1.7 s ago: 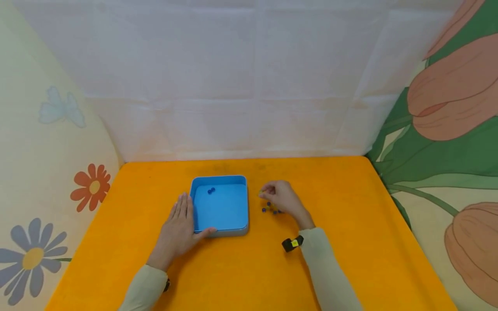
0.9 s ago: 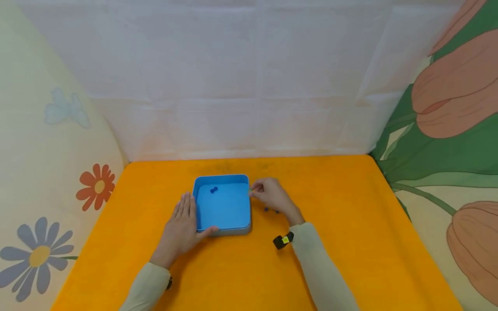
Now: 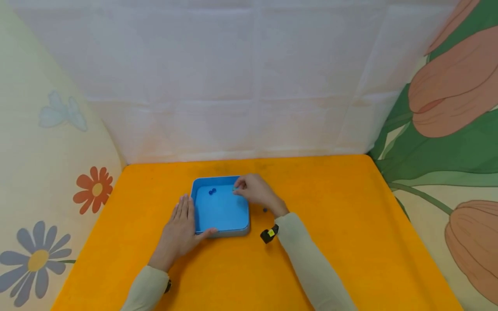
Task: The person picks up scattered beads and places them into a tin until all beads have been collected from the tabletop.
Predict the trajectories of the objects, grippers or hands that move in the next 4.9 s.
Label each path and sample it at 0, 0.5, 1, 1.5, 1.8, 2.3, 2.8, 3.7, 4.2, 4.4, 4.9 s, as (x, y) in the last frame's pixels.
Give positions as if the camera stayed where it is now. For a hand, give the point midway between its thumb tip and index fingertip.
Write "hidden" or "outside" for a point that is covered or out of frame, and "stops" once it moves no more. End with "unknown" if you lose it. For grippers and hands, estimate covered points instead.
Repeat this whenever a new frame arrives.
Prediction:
greenish clear glass bead: (234, 191) (229, 189) (222, 188) (218, 187) (215, 188) (210, 189) (209, 191) (206, 197) stops
right hand: (225, 191) (220, 190) (213, 189) (209, 188) (206, 189) (202, 190) (199, 191) (197, 192) (201, 189) (204, 189) (212, 188)

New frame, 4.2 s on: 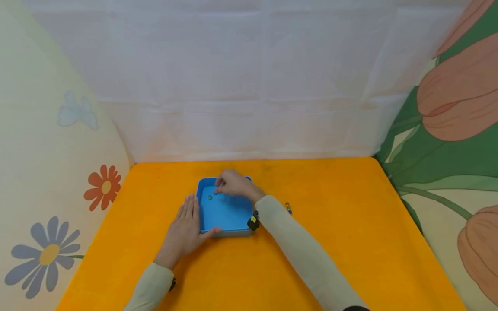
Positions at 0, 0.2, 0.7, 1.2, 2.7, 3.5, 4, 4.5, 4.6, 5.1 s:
right hand: (206, 189) (209, 189) (217, 188) (228, 190) (277, 212) (280, 215) stops

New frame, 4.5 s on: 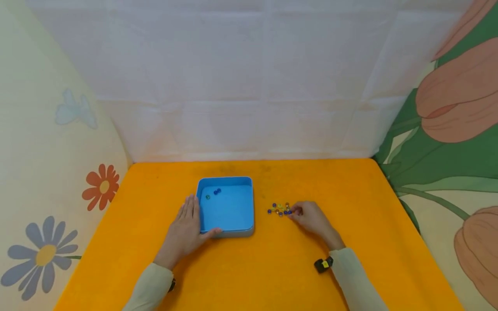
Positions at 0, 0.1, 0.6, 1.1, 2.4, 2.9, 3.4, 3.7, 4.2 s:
dark blue glass bead: (290, 212) (290, 212) (290, 211) (291, 210) (281, 201) (276, 200) (267, 197) (261, 196) hidden
right hand: (281, 216) (281, 216) (281, 215) (281, 213) (272, 204) (267, 202) (257, 200) (251, 199) unknown

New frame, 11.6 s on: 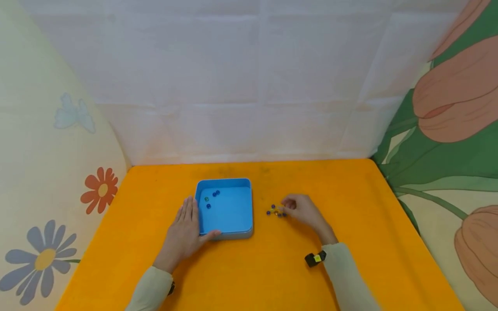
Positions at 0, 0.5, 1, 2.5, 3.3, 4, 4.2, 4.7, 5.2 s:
dark blue glass bead: (285, 214) (285, 214) (285, 214) (284, 213) (284, 213) (281, 207) (279, 205) (273, 201) (264, 197)
right hand: (272, 208) (275, 215) (275, 216) (274, 217) (275, 217) (271, 211) (270, 209) (263, 205) (254, 201)

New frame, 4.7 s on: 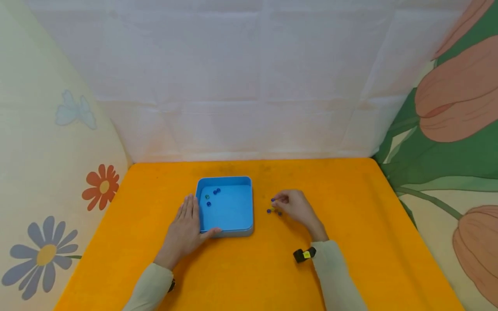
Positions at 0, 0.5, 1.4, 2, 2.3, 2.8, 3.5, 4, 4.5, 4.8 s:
dark blue glass bead: (273, 200) (264, 196) (254, 192) (245, 189) (242, 186) (235, 184) (225, 184) (221, 184) (215, 184) (213, 185)
right hand: (263, 203) (255, 200) (245, 195) (235, 191) (233, 189) (225, 187) (216, 187) (212, 185) (206, 187) (205, 188)

